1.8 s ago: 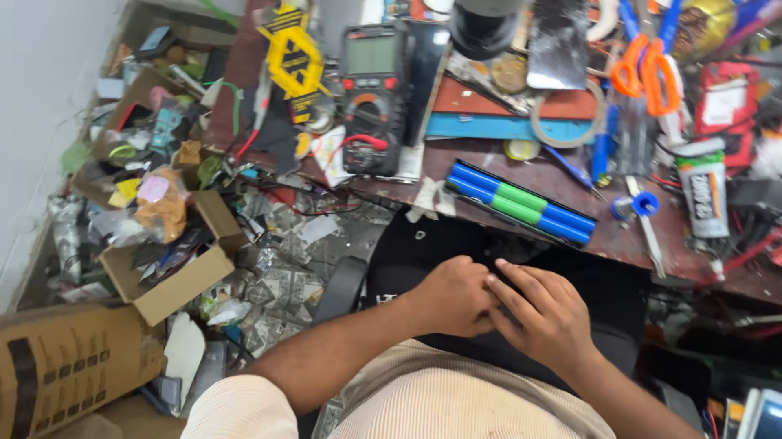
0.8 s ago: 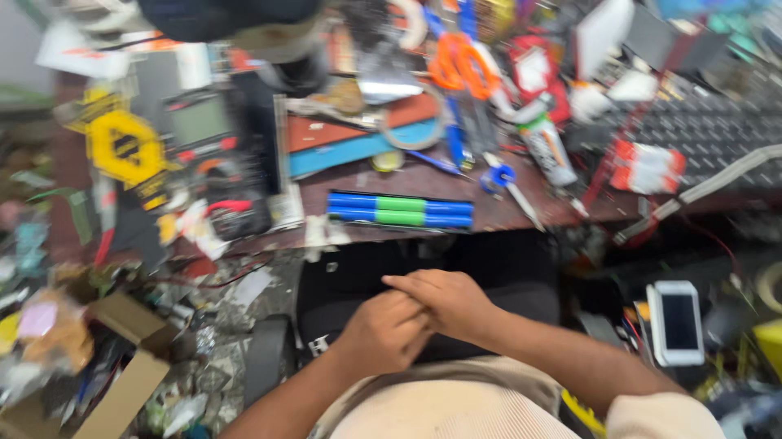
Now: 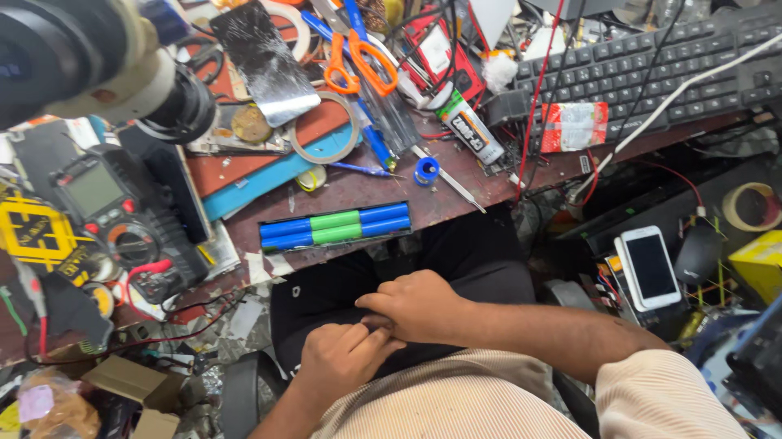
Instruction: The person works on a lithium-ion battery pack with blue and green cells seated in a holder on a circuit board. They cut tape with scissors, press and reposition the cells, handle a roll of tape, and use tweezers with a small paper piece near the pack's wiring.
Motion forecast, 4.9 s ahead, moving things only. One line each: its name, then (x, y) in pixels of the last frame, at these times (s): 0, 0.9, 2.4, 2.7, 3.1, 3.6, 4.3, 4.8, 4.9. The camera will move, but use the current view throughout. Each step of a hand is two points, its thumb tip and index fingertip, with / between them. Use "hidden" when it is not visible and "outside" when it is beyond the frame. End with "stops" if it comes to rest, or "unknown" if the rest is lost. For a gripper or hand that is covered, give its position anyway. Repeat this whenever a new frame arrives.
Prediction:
cream masking tape roll: (751, 207) (751, 207) (751, 207) (751, 207) (751, 207) (591, 237) (418, 269) stops
left hand: (402, 347)/(382, 338) (391, 329)/(373, 333) (378, 332)/(370, 330) (390, 336)/(387, 329) (419, 359)/(418, 350) (433, 333)/(428, 326) (401, 272)/(416, 269) (398, 279)/(416, 271) (394, 273)/(412, 266)
right hand: (370, 324)/(361, 304) (368, 313)/(365, 301) (364, 326)/(355, 308) (381, 320)/(385, 306) (723, 160)/(730, 168) (713, 157)/(721, 170) (420, 251)/(406, 254) (435, 230)/(408, 236) (430, 235)/(404, 242)

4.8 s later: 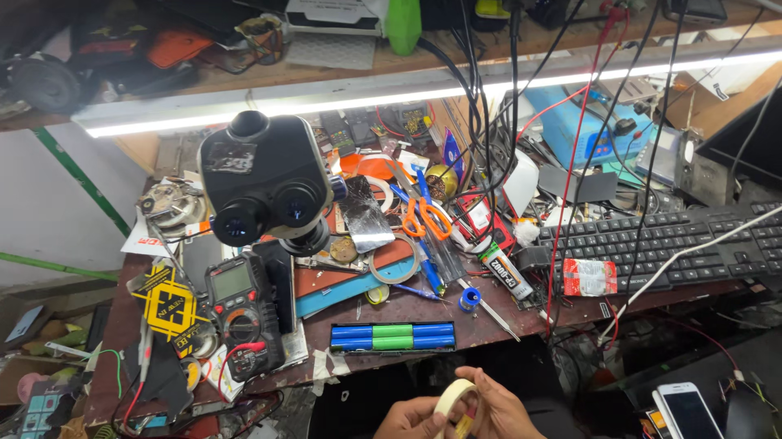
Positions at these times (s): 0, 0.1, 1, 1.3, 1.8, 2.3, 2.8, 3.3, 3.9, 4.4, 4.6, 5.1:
cream masking tape roll: (458, 407) (454, 410) (453, 410) (464, 437) outside outside (499, 436) outside outside outside outside outside
left hand: (443, 410)/(460, 406) (439, 404)/(455, 400) (431, 414)/(430, 389) (444, 429)/(434, 410) (451, 436)/(442, 417) outside (442, 424)/(426, 390) outside/(445, 418) (447, 425)/(435, 387) (432, 421)/(431, 389) outside/(458, 431) outside
right hand: (479, 366)/(453, 369) (474, 370)/(448, 374) (480, 398)/(459, 407) (489, 435)/(473, 434) outside (498, 437)/outside (523, 438)/(503, 438) outside/(462, 423) outside/(467, 428) outside/(474, 438) outside/(468, 436) outside/(453, 438)

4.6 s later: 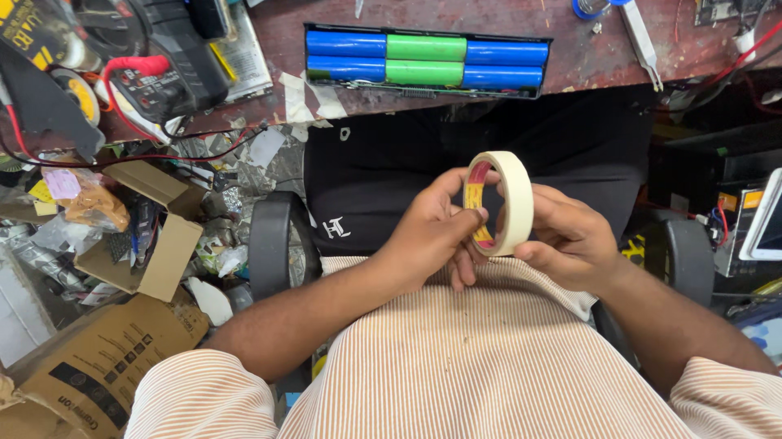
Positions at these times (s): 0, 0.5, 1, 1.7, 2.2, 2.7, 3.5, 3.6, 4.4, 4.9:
cream masking tape roll: (497, 204) (486, 190) (488, 196) (494, 198) (491, 192) hidden hidden hidden (505, 142) (523, 164)
left hand: (481, 210)/(489, 181) (474, 209)/(488, 201) (479, 193)/(488, 163) (469, 178)/(461, 161) (470, 215)/(465, 205) (485, 109)/(470, 109) (486, 111)/(466, 126) (485, 111)/(464, 128) (471, 116)/(450, 137) (463, 177)/(480, 154)
right hand: (523, 249)/(503, 194) (482, 246)/(482, 196) (506, 236)/(485, 193) (508, 243)/(507, 188) (495, 216)/(500, 168) (463, 122)/(458, 67) (465, 128)/(466, 62) (469, 128)/(470, 60) (521, 114)/(540, 45) (561, 173)/(585, 117)

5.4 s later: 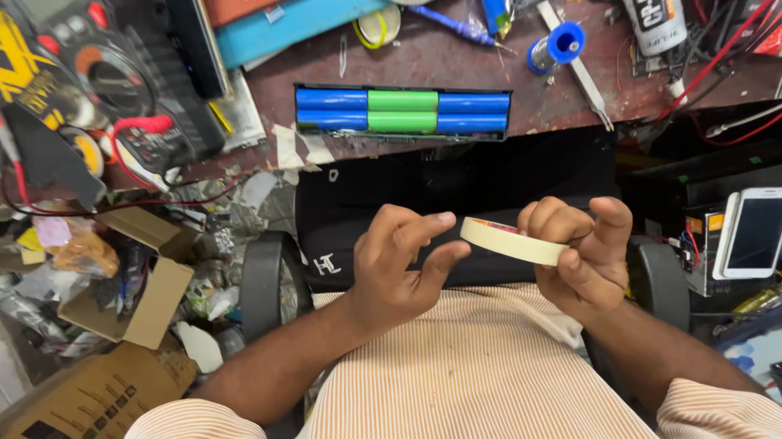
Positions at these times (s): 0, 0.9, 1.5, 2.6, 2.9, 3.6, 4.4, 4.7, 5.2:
cream masking tape roll: (513, 241) (484, 248) (487, 246) (479, 221) (479, 219) (479, 216) (480, 215) (478, 216) (492, 211)
left hand: (473, 251)/(452, 209) (442, 221)/(460, 212) (441, 216)/(471, 228) (466, 240)/(461, 208) (465, 251)/(468, 222) (469, 250)/(466, 227) (473, 249)/(467, 229) (479, 249)/(470, 228) (483, 247)/(466, 229)
right hand: (565, 256)/(595, 196) (521, 291)/(545, 216) (513, 293)/(475, 269) (489, 265)/(477, 204) (474, 269)/(466, 212) (480, 265)/(469, 213) (482, 265)/(468, 213) (486, 265)/(472, 214) (486, 259)/(477, 201)

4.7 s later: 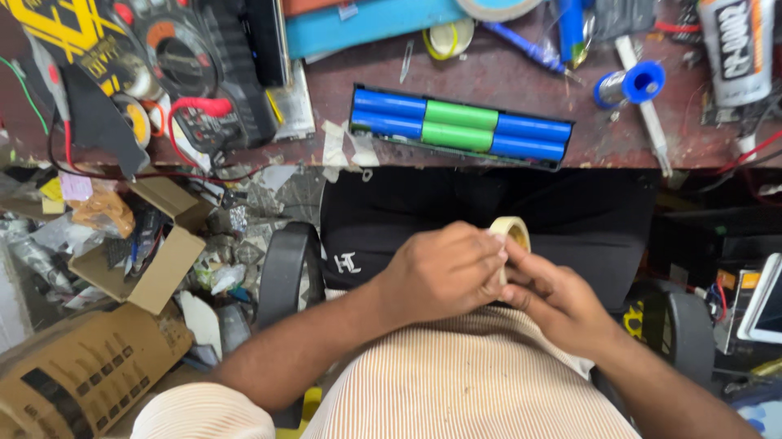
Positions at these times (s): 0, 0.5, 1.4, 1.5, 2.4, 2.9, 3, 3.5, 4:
cream masking tape roll: (508, 241) (524, 240) (533, 293) (533, 312) (501, 232) (515, 240) (518, 239) (531, 243) outside
short strip of masking tape: hidden hidden hidden hidden (479, 236) (476, 256) (475, 258) (445, 230) (484, 217)
left hand: (509, 278)/(503, 256) (512, 277)/(498, 256) (509, 303)/(512, 287) (514, 306)/(507, 289) (501, 253)/(473, 229) (496, 260)/(483, 250) (496, 259)/(482, 251) (476, 229)/(451, 215) (495, 232)/(481, 228)
right hand: (506, 291)/(498, 237) (507, 285)/(507, 225) (564, 283)/(537, 282) (549, 274)/(525, 281) (501, 262)/(508, 244) (490, 279)/(507, 256) (492, 277)/(506, 253) (478, 272)/(495, 262) (774, 83)/outside

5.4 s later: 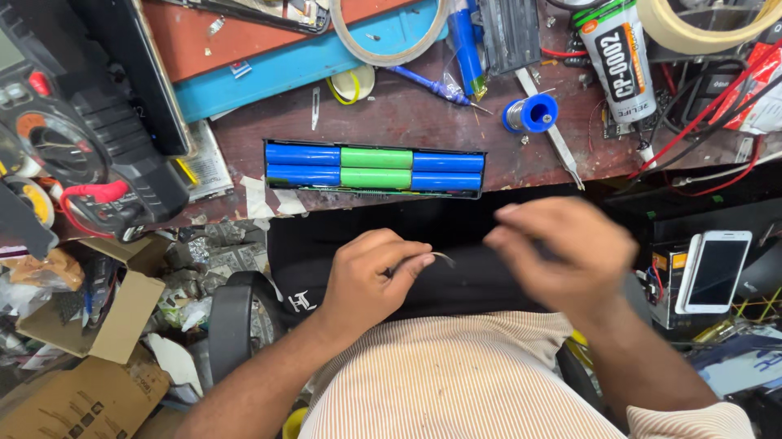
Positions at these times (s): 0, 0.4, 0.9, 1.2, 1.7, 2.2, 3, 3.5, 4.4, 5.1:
short strip of masking tape: (440, 257) (439, 253) (449, 253) (457, 262) (402, 177) (223, 217) (238, 212) (254, 202) (253, 195) (257, 193)
metal tweezers: (552, 132) (557, 135) (630, 137) (566, 188) (509, 214) (390, 205) (365, 206) (354, 225) (340, 247) (358, 249)
left hand: (430, 262)/(426, 249) (433, 258)/(422, 252) (437, 262)/(433, 249) (443, 272)/(442, 250) (403, 232)/(368, 183) (264, 212)/(222, 211) (277, 218)/(244, 200) (288, 211)/(263, 192) (298, 187)/(253, 166) (301, 186)/(257, 169)
right hand: (501, 226)/(509, 211) (556, 144)/(569, 132) (612, 177)/(627, 159) (551, 221)/(570, 168) (491, 227)/(502, 209) (390, 209)/(386, 192) (358, 206)/(355, 190) (348, 227)/(343, 221) (356, 246)/(344, 207) (372, 268)/(367, 285)

